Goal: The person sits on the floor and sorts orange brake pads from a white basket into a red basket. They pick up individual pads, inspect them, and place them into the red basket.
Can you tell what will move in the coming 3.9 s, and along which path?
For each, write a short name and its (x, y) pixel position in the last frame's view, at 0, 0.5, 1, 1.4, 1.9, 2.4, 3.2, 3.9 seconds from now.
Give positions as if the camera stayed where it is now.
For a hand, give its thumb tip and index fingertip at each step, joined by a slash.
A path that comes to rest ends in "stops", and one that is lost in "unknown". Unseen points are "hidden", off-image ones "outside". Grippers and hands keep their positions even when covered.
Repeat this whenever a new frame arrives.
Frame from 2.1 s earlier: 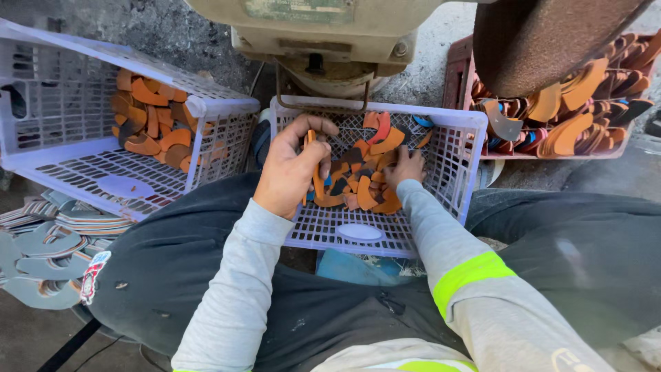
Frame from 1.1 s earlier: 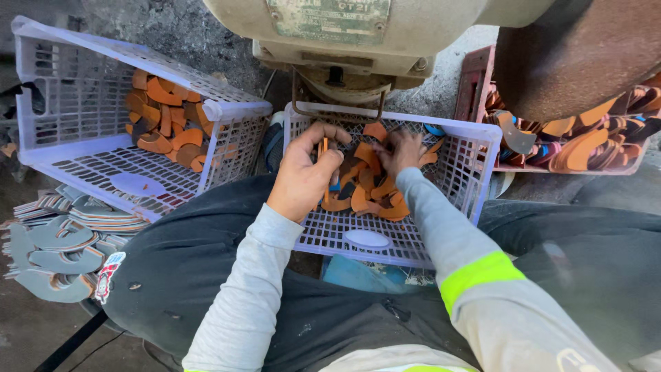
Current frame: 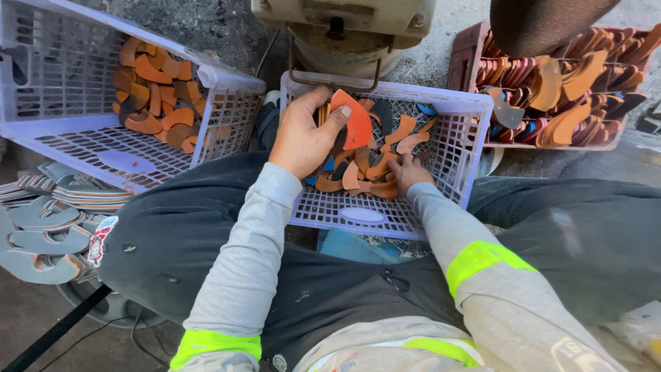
stack of red and orange brake pads: (347, 119) (344, 118) (343, 116) (345, 118) (350, 120) (355, 128) (390, 137) hidden
heap of loose orange brake pads: (160, 95) (160, 95) (160, 95) (160, 95) (160, 95) (160, 95) (160, 95) (151, 107)
left hand: (347, 109)/(340, 102) (346, 106)/(339, 102) (344, 107)/(337, 99) (343, 111)/(338, 109) (351, 111)/(345, 103) (355, 120)/(346, 105) (360, 124)/(360, 115) (217, 111)/(197, 101)
right hand: (399, 182)/(386, 158) (387, 131)/(399, 112) (393, 168)/(398, 155) (403, 117)/(414, 106) (341, 166)/(334, 143) (404, 101)/(430, 96) (402, 131)/(382, 138) (398, 174)/(404, 169)

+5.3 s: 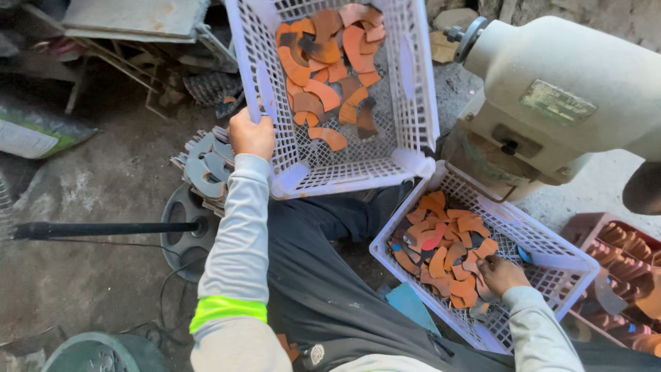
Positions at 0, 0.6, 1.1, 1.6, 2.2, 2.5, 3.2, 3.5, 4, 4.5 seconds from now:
large lavender plastic basket: (336, 88) (362, 120) (411, 212) (488, 186) (515, 245) (527, 271) (316, 127) (305, 107) (341, 113) (358, 117)
heap of loose orange brake pads: (330, 72) (366, 110) (421, 185) (394, 134) (453, 238) hidden hidden hidden hidden hidden
left hand: (265, 115)/(264, 102) (259, 181)/(254, 158) (304, 279)/(296, 249) (391, 339)/(391, 322) (416, 353)/outside outside (264, 182)/(241, 155) (261, 128)/(248, 99) (315, 116)/(313, 113) (482, 249)/(485, 244)
right hand: (475, 260)/(486, 255) (515, 270)/(515, 223) (536, 355)/(559, 320) (525, 245)/(554, 232) (517, 246)/(542, 222) (521, 255)/(544, 226) (537, 270)/(536, 238) (552, 275)/(549, 250) (523, 265)/(528, 272) (510, 261)/(535, 276)

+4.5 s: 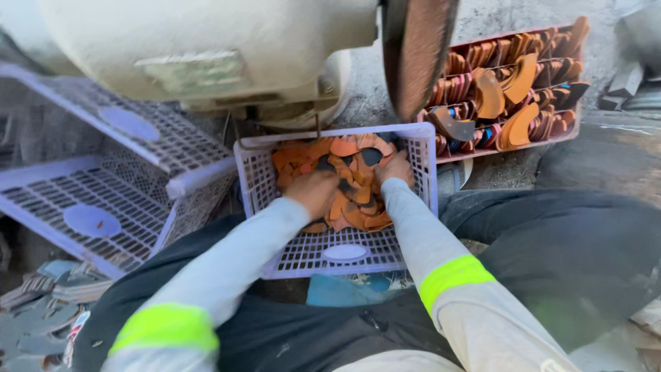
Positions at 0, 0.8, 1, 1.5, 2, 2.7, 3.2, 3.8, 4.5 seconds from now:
thin stack of curved orange brake pads: hidden (367, 154) (361, 185) (348, 236) (341, 231) (350, 208) (355, 208) (340, 228) (343, 217)
left hand: (338, 191)/(338, 180) (367, 177)/(365, 156) (359, 203)/(355, 184) (336, 226)/(330, 198) (315, 211)/(324, 188) (308, 193)/(309, 185) (323, 196)/(332, 181) (311, 206)/(321, 182) (327, 197)/(328, 181)
right hand: (373, 163)/(399, 155) (370, 163)/(371, 151) (367, 219)/(365, 189) (363, 273)/(349, 238) (360, 272)/(351, 238) (387, 214)/(390, 211) (367, 228)/(366, 210) (355, 267)/(356, 243) (364, 230)/(351, 222)

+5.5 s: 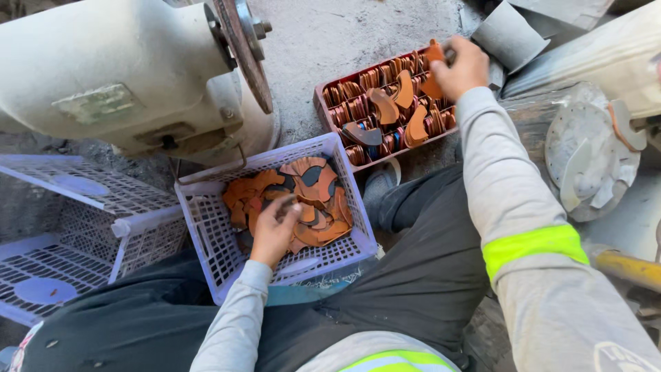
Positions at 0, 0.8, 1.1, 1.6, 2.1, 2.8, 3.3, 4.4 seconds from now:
thin stack of curved orange brake pads: (436, 57) (380, 97) (351, 129) (357, 130) (350, 131) (366, 136) stops
thin stack of curved orange brake pads: hidden hidden hidden hidden hidden hidden (299, 187) (286, 204)
left hand: (300, 207)/(297, 196) (314, 217)/(310, 214) (311, 218)/(307, 213) (279, 203)/(274, 198) (247, 195)/(241, 189) (347, 192)/(334, 195) (305, 186)/(302, 180) (289, 225)/(281, 208)
right hand: (434, 59)/(440, 51) (367, 122)/(366, 111) (356, 132)/(355, 121) (358, 144)/(361, 126) (357, 143)/(350, 122) (363, 142)/(362, 118) (326, 192)/(323, 161) (291, 186)/(287, 198)

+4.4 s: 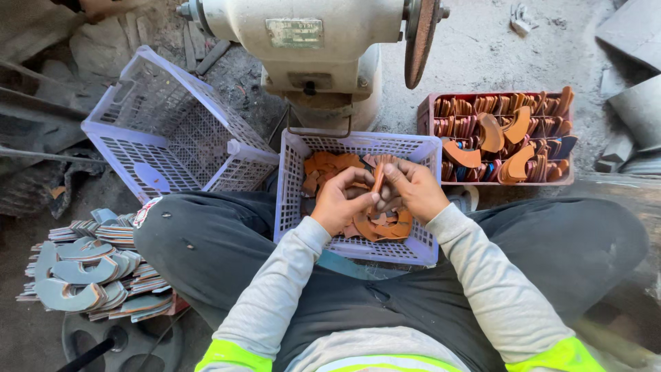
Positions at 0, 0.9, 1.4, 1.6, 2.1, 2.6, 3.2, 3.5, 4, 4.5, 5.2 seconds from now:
thin stack of curved orange brake pads: (378, 180) (369, 171) (330, 149) (339, 140) (344, 146) (375, 151) (368, 162) (364, 168) (364, 155) (361, 167) (359, 166)
left hand: (376, 198)/(373, 181) (366, 163)/(367, 164) (327, 149)/(326, 144) (333, 156)/(332, 148) (338, 162)/(337, 152) (352, 183)/(346, 169) (366, 172)/(364, 156) (353, 161)/(361, 152) (365, 169)/(359, 152) (364, 167)/(360, 135) (359, 168)/(352, 143)
right hand: (389, 165)/(378, 176) (362, 197)/(367, 133) (402, 190)/(392, 173) (393, 176)/(390, 173) (387, 177)/(384, 170) (377, 164)/(374, 158) (362, 186)/(368, 152) (360, 207)/(379, 137) (367, 208)/(373, 154) (383, 175)/(383, 154) (364, 187)/(364, 173)

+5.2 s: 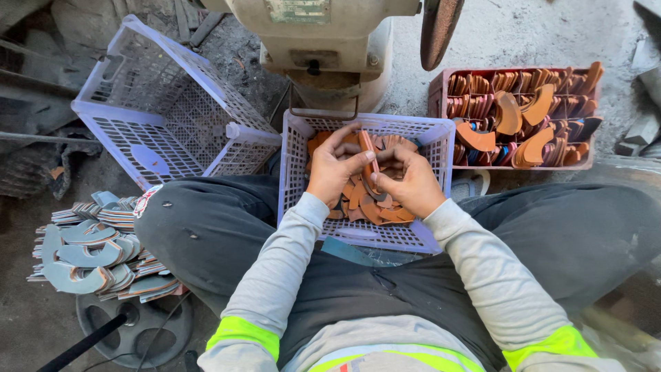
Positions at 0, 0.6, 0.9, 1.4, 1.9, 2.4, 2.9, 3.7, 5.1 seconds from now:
thin stack of curved orange brake pads: (369, 154) (337, 150) (342, 155) (365, 147) (348, 147) (363, 159) (357, 146) (392, 152) (517, 102)
left hand: (369, 156)/(362, 128) (333, 140)/(344, 115) (339, 144)/(359, 119) (346, 140)/(353, 131) (333, 131)/(339, 117) (347, 137)/(360, 122) (341, 131)/(348, 117) (393, 160)/(392, 137) (344, 148)/(332, 124)
right hand: (373, 177)/(374, 162) (412, 139)/(417, 136) (414, 137)/(420, 133) (379, 154)/(387, 153) (357, 183)/(357, 153) (364, 196)/(378, 159) (362, 176)/(373, 151) (395, 171)/(406, 155) (505, 101)/(525, 93)

